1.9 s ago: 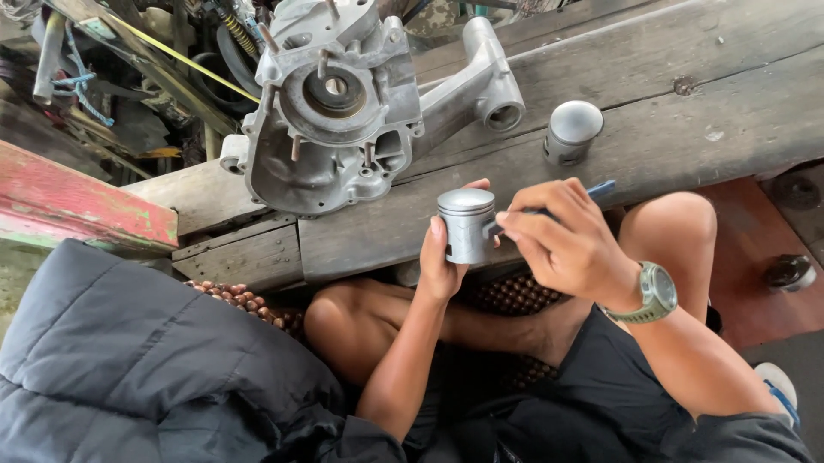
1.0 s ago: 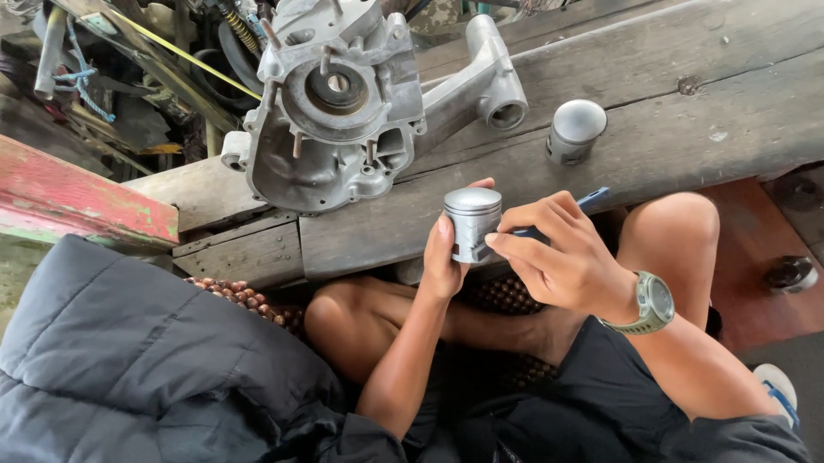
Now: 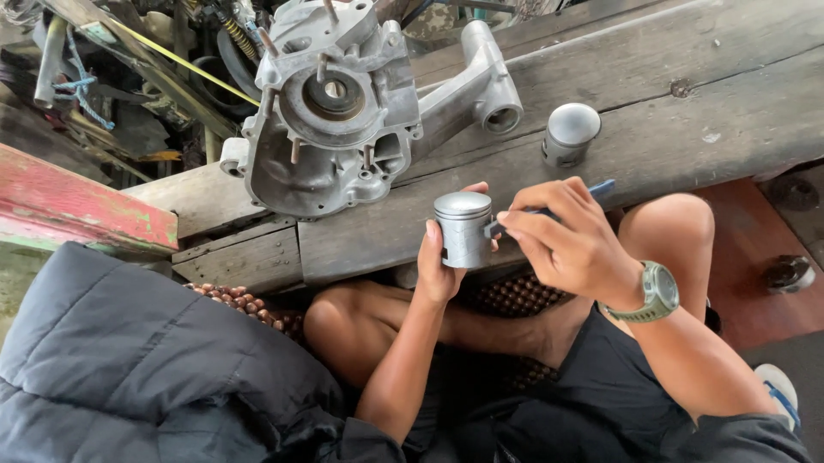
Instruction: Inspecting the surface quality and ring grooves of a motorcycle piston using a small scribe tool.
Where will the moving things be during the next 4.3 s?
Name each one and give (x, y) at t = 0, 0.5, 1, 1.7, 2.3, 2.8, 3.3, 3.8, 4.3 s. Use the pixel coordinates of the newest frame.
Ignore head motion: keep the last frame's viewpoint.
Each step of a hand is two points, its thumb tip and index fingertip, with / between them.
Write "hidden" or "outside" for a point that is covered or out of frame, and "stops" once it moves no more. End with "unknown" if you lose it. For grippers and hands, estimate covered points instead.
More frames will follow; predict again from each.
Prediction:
blue-handled scribe tool: (550, 210) (539, 223) (537, 222) (539, 222) (553, 208) (546, 220) (545, 221) (555, 208) (549, 218)
left hand: (425, 220)/(479, 188) (436, 222)/(482, 196) (438, 228)/(488, 202) (443, 224)/(485, 195) (435, 223)/(482, 194) (443, 225)/(484, 196) (440, 223)/(483, 196) (432, 224)/(480, 194) (440, 225)/(483, 193)
right hand: (513, 223)/(501, 222) (501, 240)/(487, 240) (501, 239)/(487, 239) (502, 236)/(488, 241) (517, 219)/(503, 220) (508, 232)/(494, 236) (507, 235)/(493, 238) (517, 218)/(503, 217) (507, 231)/(493, 231)

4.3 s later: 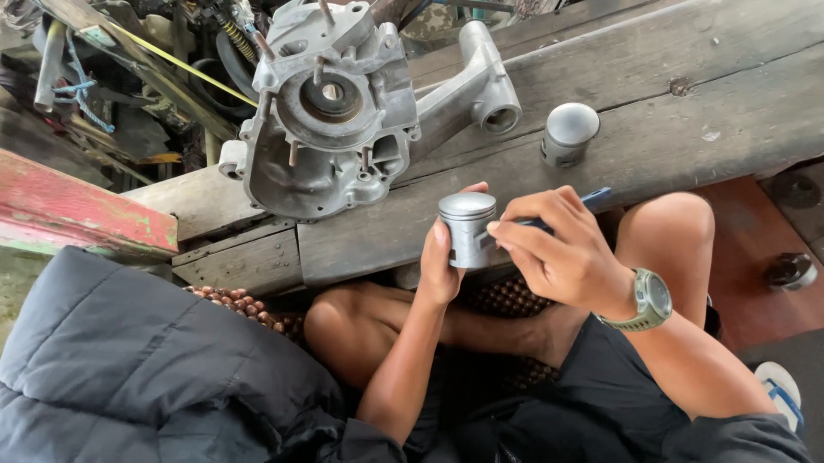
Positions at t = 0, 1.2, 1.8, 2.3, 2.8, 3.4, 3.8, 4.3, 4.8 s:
right hand: (504, 231)/(490, 231) (503, 238)/(486, 240) (516, 220)/(500, 217) (508, 237)/(493, 240) (513, 229)/(496, 232) (508, 238)/(493, 239) (506, 238)/(489, 240) (514, 229)/(500, 229) (517, 221)/(498, 222)

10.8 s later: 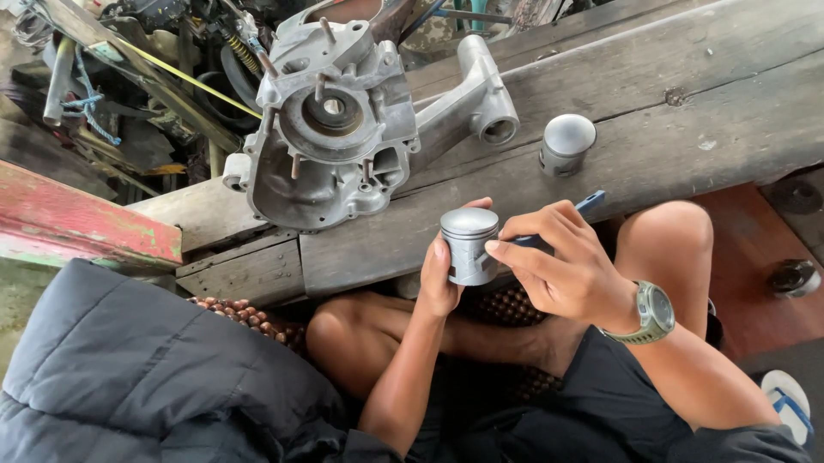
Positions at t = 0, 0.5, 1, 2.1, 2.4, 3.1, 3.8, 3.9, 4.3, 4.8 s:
silver motorcycle piston: (470, 246) (464, 244) (468, 241) (473, 237) stops
blue-handled scribe tool: (542, 229) (549, 220) (546, 225) (548, 225) (545, 219) (543, 213) (551, 209) (550, 220) stops
left hand: (435, 240)/(479, 208) (427, 238)/(478, 210) (441, 245)/(482, 212) (456, 248)/(474, 197) (453, 247)/(466, 193) (444, 243)/(462, 188) (457, 244)/(465, 185) (456, 243)/(461, 188) (456, 241)/(457, 188) (446, 239)/(458, 184)
right hand: (507, 244)/(490, 250) (514, 233)/(499, 237) (509, 242)/(494, 245) (508, 239)/(493, 242) (510, 232)/(494, 234) (510, 227)/(495, 224) (516, 219)/(500, 220) (509, 231)/(493, 233) (508, 234)/(491, 238) (513, 230)/(493, 236)

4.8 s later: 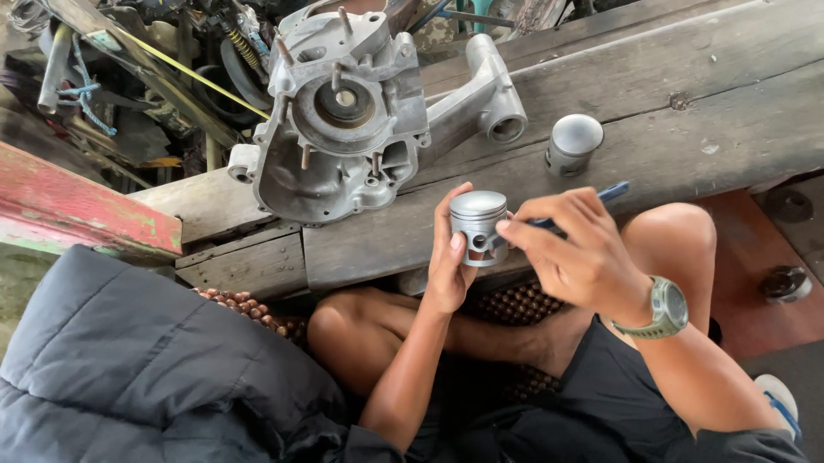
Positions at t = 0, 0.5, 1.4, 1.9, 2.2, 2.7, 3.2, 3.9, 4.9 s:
blue-handled scribe tool: (561, 216) (564, 211) (559, 219) (570, 201) (564, 207) (570, 199) (565, 217) (575, 209) (575, 209)
left hand: (452, 234)/(465, 180) (453, 233)/(465, 183) (459, 238)/(466, 179) (457, 237)/(467, 180) (458, 238)/(468, 181) (458, 239)/(468, 182) (467, 241)/(471, 184) (472, 239)/(476, 180) (465, 238)/(468, 182)
right hand: (521, 225)/(501, 231) (524, 221)/(507, 225) (517, 228)/(501, 234) (531, 210)/(512, 216) (521, 218)/(502, 224) (530, 212)/(511, 218) (520, 227)/(495, 235) (533, 216)/(510, 221) (530, 215)/(512, 219)

